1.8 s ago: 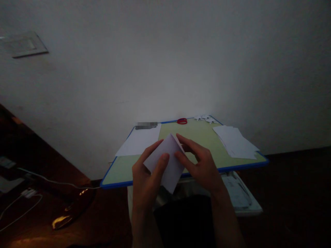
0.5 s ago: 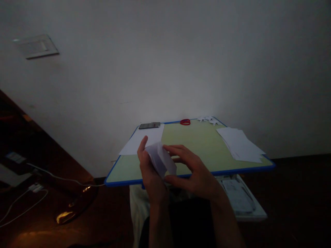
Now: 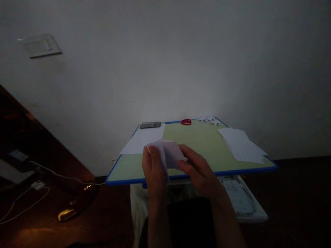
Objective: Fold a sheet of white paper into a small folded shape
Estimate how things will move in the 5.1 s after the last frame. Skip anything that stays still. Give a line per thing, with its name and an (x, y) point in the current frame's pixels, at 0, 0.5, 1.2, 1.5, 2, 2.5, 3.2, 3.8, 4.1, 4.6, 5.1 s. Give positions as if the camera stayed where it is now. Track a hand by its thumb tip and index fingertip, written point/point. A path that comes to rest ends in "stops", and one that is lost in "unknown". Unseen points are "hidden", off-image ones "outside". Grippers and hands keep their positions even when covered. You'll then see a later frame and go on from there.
folded white paper: (167, 154) (164, 154) (174, 148) (175, 150) (177, 148) (179, 151) (179, 156) (173, 156) (181, 162) (188, 170) (186, 169)
right hand: (176, 163)/(167, 147) (172, 161)/(168, 144) (182, 150)/(185, 128) (179, 153)/(182, 130) (192, 150)/(188, 132) (193, 163)/(192, 136) (189, 173)/(188, 148) (202, 189)/(188, 153) (200, 152)/(187, 145) (188, 160)/(183, 149) (197, 153)/(202, 143)

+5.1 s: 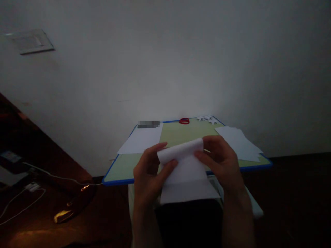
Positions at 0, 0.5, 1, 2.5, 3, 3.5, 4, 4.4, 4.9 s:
folded white paper: (185, 169) (183, 174) (182, 161) (186, 162) (185, 163) (185, 163) (181, 160) (182, 159) (183, 158)
left hand: (175, 162)/(166, 146) (181, 163)/(179, 154) (178, 160)/(174, 147) (175, 159)/(179, 152) (175, 159)/(179, 152) (175, 160)/(180, 153) (177, 156)/(178, 149) (178, 157)/(179, 151) (178, 159)/(180, 151)
right hand: (195, 153)/(200, 143) (187, 165)/(181, 153) (186, 163)/(188, 156) (189, 155)/(185, 145) (187, 156)/(183, 146) (188, 155)/(185, 148) (188, 156)/(184, 149) (188, 157)/(186, 150) (188, 155)/(187, 148)

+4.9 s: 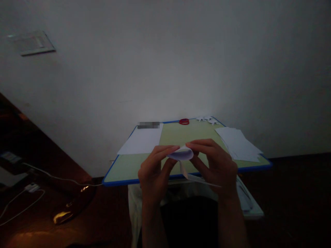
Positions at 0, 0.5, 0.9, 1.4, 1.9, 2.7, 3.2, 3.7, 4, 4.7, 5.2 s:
folded white paper: (183, 158) (182, 159) (177, 154) (185, 148) (185, 149) (185, 148) (183, 149) (181, 157) (181, 160) (181, 158) (181, 154)
left hand: (178, 158)/(180, 151) (167, 148)/(157, 135) (162, 147)/(168, 148) (172, 158)/(172, 149) (171, 160)/(174, 152) (171, 158)/(174, 151) (171, 157)/(175, 152) (170, 159)/(169, 147) (169, 160)/(170, 150) (172, 159)/(175, 157) (170, 160)/(172, 161)
right hand: (188, 155)/(186, 147) (186, 163)/(185, 155) (178, 166)/(171, 161) (185, 162)/(185, 155) (186, 163)/(187, 152) (185, 163)/(184, 151) (184, 160)/(183, 150) (184, 161)/(181, 148) (183, 162)/(180, 150) (184, 163)/(180, 150) (184, 158)/(191, 136)

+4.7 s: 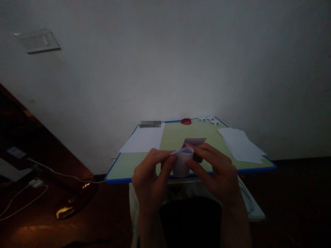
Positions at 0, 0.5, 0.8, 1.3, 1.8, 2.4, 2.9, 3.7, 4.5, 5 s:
folded white paper: (184, 157) (184, 152) (187, 161) (188, 161) (186, 163) (184, 164) (183, 167) (187, 173) (192, 173) (194, 173)
left hand: (174, 157)/(177, 156) (172, 158)/(175, 159) (171, 159)/(174, 159) (172, 157)/(174, 158) (174, 161)/(177, 160) (172, 160)/(175, 160) (171, 158)/(173, 159) (177, 161)/(182, 152) (183, 167)/(191, 163) (183, 167)/(193, 159)
right hand: (187, 162)/(183, 148) (186, 157)/(194, 134) (185, 164)/(188, 148) (187, 158)/(188, 147) (191, 157)/(193, 147) (192, 157)/(198, 140) (190, 160)/(190, 157) (194, 160)/(193, 160) (194, 162)/(191, 154) (195, 159)/(193, 146)

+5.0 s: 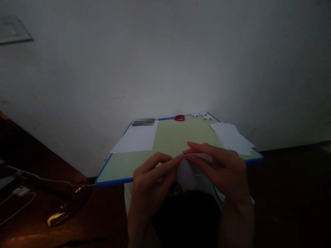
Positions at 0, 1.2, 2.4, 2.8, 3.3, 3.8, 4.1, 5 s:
folded white paper: (188, 172) (186, 170) (183, 139) (189, 140) (190, 142) (175, 141) (174, 131) (168, 142)
left hand: (176, 166)/(186, 157) (175, 159)/(176, 148) (162, 141)/(159, 147) (171, 143)/(168, 147) (171, 145)/(169, 148) (159, 145)/(156, 149) (161, 141)/(159, 144) (168, 150)/(166, 140)
right hand: (188, 158)/(185, 144) (189, 155)/(202, 149) (168, 146)/(172, 140) (172, 141)/(172, 141) (179, 136)/(180, 138) (219, 126)/(219, 129) (185, 135)/(189, 127) (182, 147)/(173, 140)

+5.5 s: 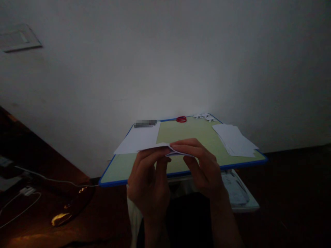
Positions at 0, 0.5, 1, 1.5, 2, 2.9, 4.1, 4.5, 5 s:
folded white paper: (168, 149) (166, 150) (167, 150) (167, 151) (174, 163) (176, 167) (178, 170) (177, 166) (179, 166)
left hand: (166, 155)/(170, 152) (167, 157)/(173, 156) (166, 153)/(168, 153) (163, 155)/(155, 143) (171, 167)/(175, 164) (173, 166)/(178, 169) (178, 168)/(183, 172) (174, 167)/(178, 170) (173, 167)/(175, 168)
right hand: (183, 159)/(173, 148) (181, 162)/(171, 151) (183, 162)/(170, 150) (183, 163)/(171, 154) (186, 166)/(177, 166) (176, 169)/(178, 166) (180, 174)/(181, 167) (179, 164)/(178, 163) (185, 165)/(184, 164)

